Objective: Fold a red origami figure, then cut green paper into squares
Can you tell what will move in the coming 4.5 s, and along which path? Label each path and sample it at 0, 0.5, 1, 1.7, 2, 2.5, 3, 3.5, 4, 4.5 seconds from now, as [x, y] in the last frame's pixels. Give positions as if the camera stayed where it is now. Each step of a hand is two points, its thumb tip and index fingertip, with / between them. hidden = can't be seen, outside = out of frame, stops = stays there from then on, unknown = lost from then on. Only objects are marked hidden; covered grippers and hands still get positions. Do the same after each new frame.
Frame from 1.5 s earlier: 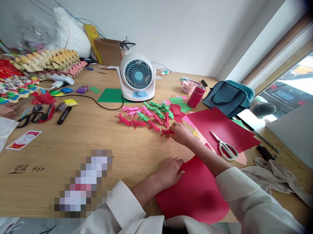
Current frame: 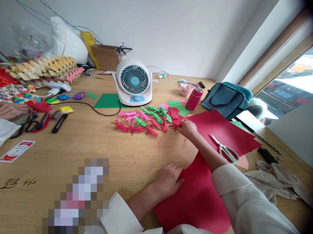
red paper sheet: [194, 197] [190, 191] [182, 177] [182, 174] [181, 174] [201, 176] stops
red paper sheet: [222, 132] [222, 132] [222, 132] [222, 132] [222, 132] [222, 132] [222, 132] [216, 130] [217, 129] [227, 130]
light green paper sheet: [239, 125] [239, 125] [239, 126] [248, 122] [271, 114] [198, 151] [177, 170] stops
left hand: [182, 181]/[183, 175] [176, 170]/[179, 165] [171, 160]/[170, 156] [172, 160]/[170, 157] [172, 159]/[170, 156] [178, 153]/[177, 148] [180, 156]/[176, 154] [178, 156]/[174, 153] [179, 157]/[173, 152] [180, 158]/[174, 154]
right hand: [179, 127]/[181, 128] [217, 131]/[216, 129] [248, 124]/[247, 124] [256, 117]/[258, 120] [283, 113]/[285, 113] [212, 171]/[207, 168] [216, 160]/[211, 153] [240, 130]/[242, 130] [215, 141]/[212, 141] [250, 139]/[250, 133]

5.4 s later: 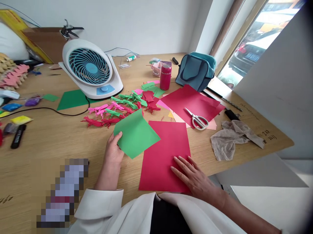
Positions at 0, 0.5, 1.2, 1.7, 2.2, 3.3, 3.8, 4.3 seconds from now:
white-handled scissors: [196, 119] [196, 119] [196, 119] hidden hidden hidden [200, 124] [232, 125]
red paper sheet: [165, 155] [182, 142] [222, 90] [204, 113] [201, 115] [202, 114] [192, 106] [168, 111]
light green paper sheet: [136, 134] [133, 132] [141, 138] [144, 143] [145, 141] [152, 151] [151, 152] [149, 152]
left hand: [124, 132]/[123, 127] [123, 131]/[121, 125] [134, 133]/[132, 128] [138, 137]/[136, 131] [137, 136]/[136, 131] [145, 141]/[146, 137] [145, 141]/[146, 137] [142, 141]/[144, 136]
right hand: [180, 183]/[171, 168] [219, 136]/[209, 131] [246, 101]/[242, 96] [227, 126]/[219, 120] [162, 140]/[149, 133] [223, 104]/[219, 108] [202, 118]/[203, 119] [230, 128]/[229, 129]

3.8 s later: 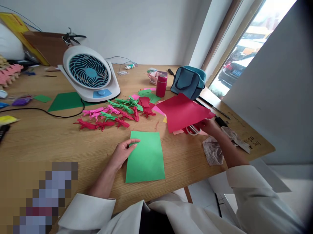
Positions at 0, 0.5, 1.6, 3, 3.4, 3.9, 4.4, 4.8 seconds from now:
white-handled scissors: [193, 129] [221, 130] [165, 131] stops
red paper sheet: [185, 112] [160, 116] stops
light green paper sheet: [145, 156] [143, 156] [138, 145] [137, 148] [137, 147] [139, 150] [141, 142] [144, 142]
left hand: [139, 145]/[140, 141] [137, 144]/[138, 140] [127, 139]/[126, 132] [128, 141]/[129, 134] [127, 140]/[127, 135] [127, 140]/[128, 135] [129, 139]/[133, 138] [127, 139]/[133, 145]
right hand: [194, 124]/[195, 125] [219, 133]/[219, 134] [151, 144]/[143, 136] [152, 152]/[146, 150] [153, 147]/[147, 145] [152, 155]/[147, 150] [152, 142]/[154, 146] [153, 138]/[155, 138]

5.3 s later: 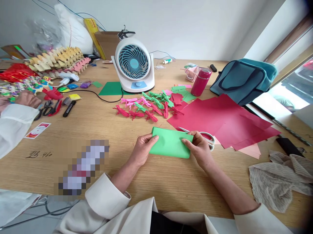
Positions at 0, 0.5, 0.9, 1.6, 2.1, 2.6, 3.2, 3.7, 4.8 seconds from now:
light green paper sheet: [171, 142] [172, 143] [173, 143] [173, 144] [173, 144] [174, 144] [174, 144] [175, 148] [172, 156]
left hand: [159, 137]/[157, 143] [160, 138]/[159, 144] [159, 136]/[156, 139] [159, 136]/[152, 129] [159, 136]/[154, 127] [159, 136]/[155, 129] [159, 136]/[156, 129] [161, 141]/[162, 137] [164, 149]/[159, 153]
right hand: [183, 140]/[188, 137] [185, 138]/[183, 141] [185, 139]/[183, 140] [185, 139]/[184, 141] [185, 139]/[184, 140] [188, 137]/[187, 143] [189, 136]/[192, 145] [187, 138]/[196, 147] [179, 150]/[183, 153]

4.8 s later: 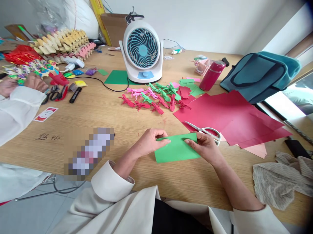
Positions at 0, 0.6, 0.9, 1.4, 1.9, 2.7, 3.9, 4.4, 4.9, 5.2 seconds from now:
light green paper sheet: [177, 148] [178, 153] [177, 154] [177, 153] [178, 137] [180, 139] [174, 135] [173, 138] [170, 144] [171, 146]
left hand: [170, 141]/[164, 145] [173, 145]/[166, 150] [172, 144]/[164, 150] [172, 143]/[163, 148] [170, 132]/[163, 140] [175, 135]/[166, 142] [169, 131]/[161, 137] [168, 135]/[159, 141] [165, 141]/[163, 133] [163, 143]/[163, 138]
right hand: [185, 142]/[188, 146] [183, 143]/[183, 145] [184, 140]/[191, 148] [187, 138]/[191, 147] [187, 132]/[184, 124] [179, 138]/[183, 129] [186, 134]/[186, 126] [182, 138]/[186, 125] [175, 150]/[169, 145] [173, 152]/[168, 149]

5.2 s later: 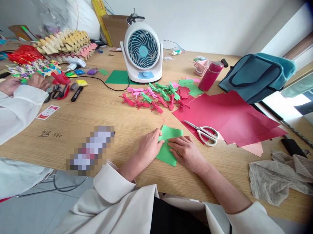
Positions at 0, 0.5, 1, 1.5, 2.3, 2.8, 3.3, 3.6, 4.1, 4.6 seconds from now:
left hand: [162, 141]/[162, 136] [164, 147]/[166, 146] [167, 151]/[169, 142] [166, 150]/[170, 142] [165, 150]/[169, 143] [165, 150]/[169, 142] [161, 148]/[170, 142] [163, 149]/[170, 142] [169, 154]/[169, 142] [169, 155]/[169, 144]
right hand: [171, 150]/[167, 146] [171, 153]/[166, 150] [174, 169]/[171, 150] [177, 165]/[174, 146] [177, 155]/[175, 136] [179, 154]/[177, 136] [183, 182]/[174, 157] [186, 202]/[172, 175] [181, 184]/[172, 159] [179, 152]/[178, 136]

